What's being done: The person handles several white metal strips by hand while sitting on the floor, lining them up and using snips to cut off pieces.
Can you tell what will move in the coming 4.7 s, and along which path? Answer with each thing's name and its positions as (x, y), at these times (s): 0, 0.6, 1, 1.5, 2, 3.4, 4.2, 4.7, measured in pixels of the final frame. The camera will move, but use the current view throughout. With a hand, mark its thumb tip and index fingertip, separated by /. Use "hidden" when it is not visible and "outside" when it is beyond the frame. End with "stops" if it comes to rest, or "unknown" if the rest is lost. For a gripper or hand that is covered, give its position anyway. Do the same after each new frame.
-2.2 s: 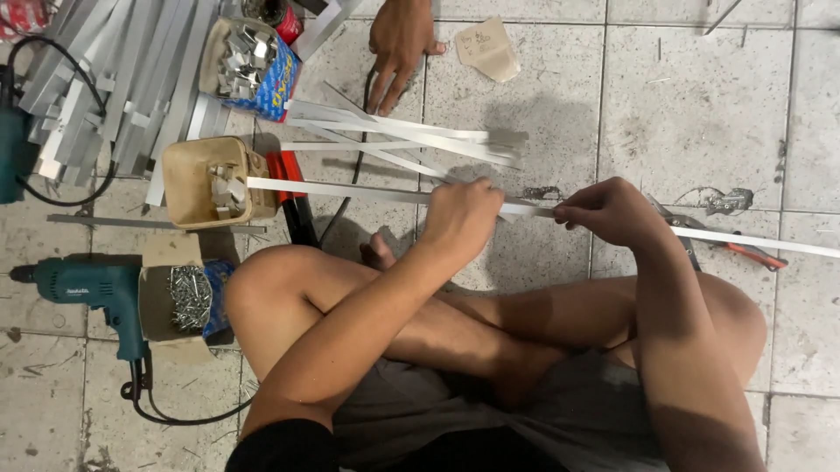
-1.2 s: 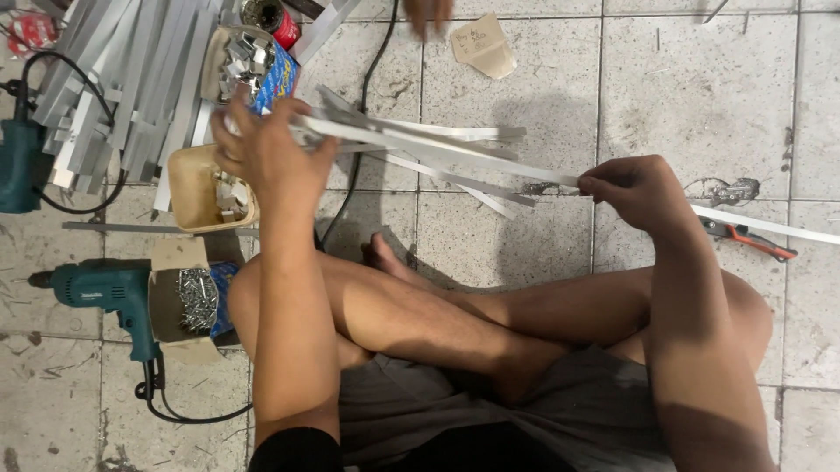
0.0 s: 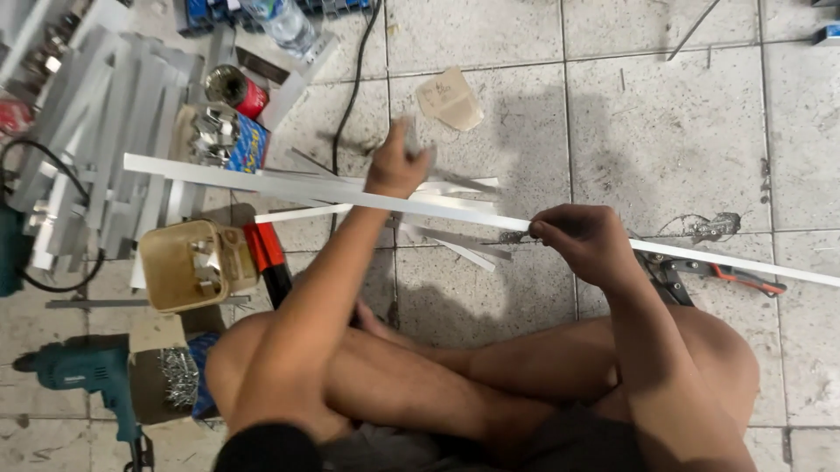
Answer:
long white metal strip: (505, 223) (518, 253) (525, 259) (524, 257) (523, 259) (516, 261) (524, 260) (541, 257)
left hand: (429, 152)/(407, 110) (252, 219)/(238, 204) (219, 230)/(153, 223) (239, 228)/(181, 221) (234, 223)/(183, 220) (218, 226)/(169, 220) (222, 226)/(180, 215) (239, 215)/(197, 206)
right hand: (532, 223)/(531, 219) (519, 252)/(516, 245) (536, 254)/(516, 253) (541, 255)/(523, 244) (542, 259)/(524, 247) (536, 260)/(532, 249) (544, 258)/(538, 247) (548, 257)/(547, 246)

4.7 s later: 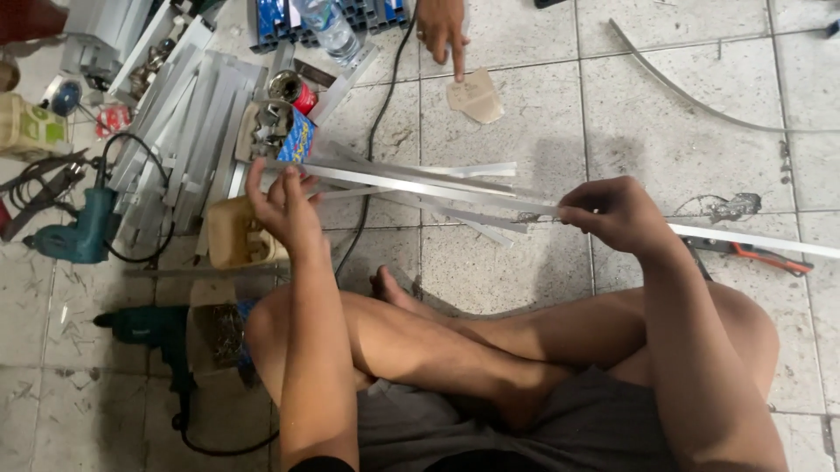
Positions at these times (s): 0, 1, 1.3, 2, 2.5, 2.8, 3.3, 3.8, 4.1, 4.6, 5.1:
long white metal strip: (551, 210) (536, 213) (536, 212) (535, 212) (535, 211) (534, 212) (535, 212) (531, 215) (520, 213) stops
left hand: (290, 169)/(258, 161) (276, 177)/(241, 175) (278, 177)/(245, 172) (263, 175)/(231, 169) (262, 174)/(232, 168) (262, 174)/(233, 168) (263, 172)/(235, 166) (266, 172)/(232, 169) (262, 171)/(228, 167) stops
right hand: (559, 213)/(559, 205) (546, 214)/(545, 207) (549, 214)/(545, 205) (539, 213)/(541, 207) (542, 211)/(544, 206) (543, 212)/(543, 207) (547, 214)/(543, 209) stops

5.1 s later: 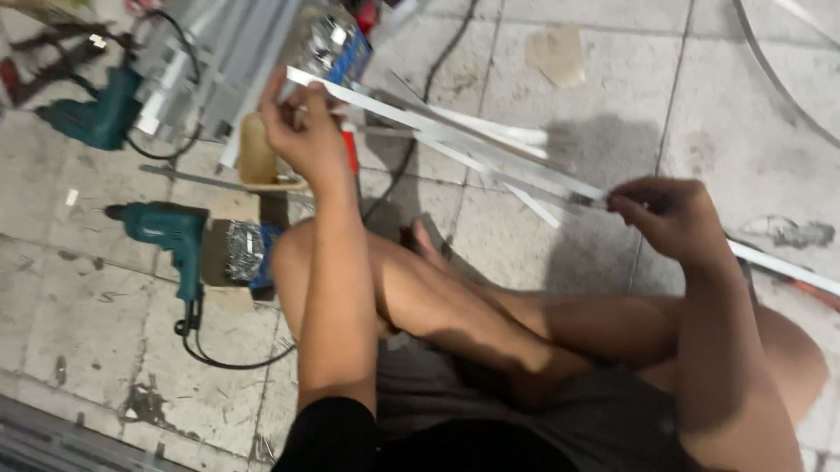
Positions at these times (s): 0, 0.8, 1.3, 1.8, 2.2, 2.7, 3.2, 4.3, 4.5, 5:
long white metal strip: (591, 194) (596, 187) (644, 220) (712, 234) (731, 218) (730, 186) (679, 178) (669, 176) (669, 176) outside
orange and black snips: (768, 278) (768, 278) (768, 278) (768, 278) (811, 302) (661, 338) (592, 278) (601, 255) (600, 253) (596, 266)
left hand: (310, 86)/(281, 68) (498, 141)/(472, 101) (594, 217)/(591, 216) (631, 209)/(631, 211) (643, 198)/(640, 208) (661, 155)/(653, 177) (627, 160)/(625, 164) (620, 160)/(621, 169) (616, 160)/(618, 170) (603, 167)/(602, 181)
right hand: (613, 199)/(608, 200) (610, 194)/(608, 187) (617, 218)/(616, 208) (778, 342)/(826, 284) (816, 345)/(827, 311) (619, 393)/(613, 361) (548, 318)/(564, 283) (556, 296)/(566, 269) (558, 298)/(570, 268) (559, 288)/(571, 275)

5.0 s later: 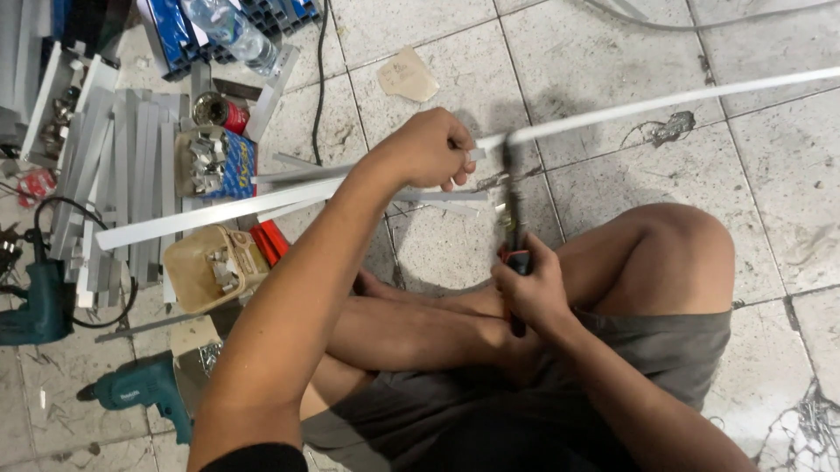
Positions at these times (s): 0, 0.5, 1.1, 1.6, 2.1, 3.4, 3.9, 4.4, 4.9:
long white metal strip: (669, 100) (669, 100) (669, 100) (761, 53) (613, 120) (397, 213) (409, 235) (411, 228) (354, 256)
orange and black snips: (513, 236) (562, 133) (631, 172) stops
short white metal strip: (289, 198) (355, 179) (364, 151) (397, 152) (352, 172) (337, 234) (311, 210) hidden hidden
left hand: (464, 160)/(472, 169) (454, 181)/(458, 184) (461, 134)/(472, 127) (467, 235)/(484, 221) (430, 201)/(436, 194) (433, 206)/(437, 219) (406, 210)/(411, 211) (271, 220)/(157, 233) (233, 225)/(172, 249)
right hand: (495, 268)/(499, 252) (595, 169)/(585, 116) (663, 194)/(639, 141) (617, 103)/(617, 89) (471, 184)/(471, 179) (478, 187)/(478, 184) (495, 185)/(497, 186) (499, 185)/(496, 177) (505, 183)/(494, 175)

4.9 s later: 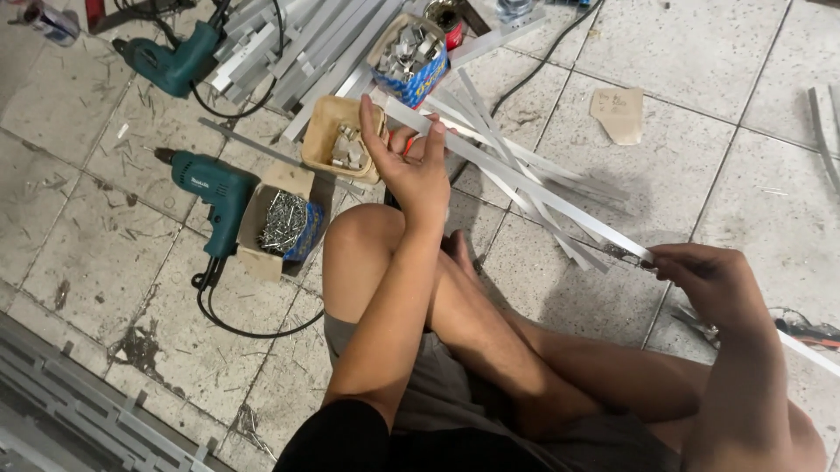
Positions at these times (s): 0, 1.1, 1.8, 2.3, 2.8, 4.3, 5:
long white metal strip: (623, 243) (642, 256) (659, 257) (662, 257) (660, 257) (692, 296) (769, 305)
left hand: (435, 126)/(373, 105) (421, 131)/(381, 109) (418, 126)/(382, 106) (418, 126)/(385, 107) (419, 126)/(384, 108) (637, 292)/(636, 289) (677, 278)/(667, 293)
right hand: (657, 268)/(652, 254) (661, 270)/(658, 255) (670, 273)/(659, 256) (669, 274)/(659, 258) (673, 274)/(669, 258) (685, 310)/(677, 288) (780, 397)/(817, 344)

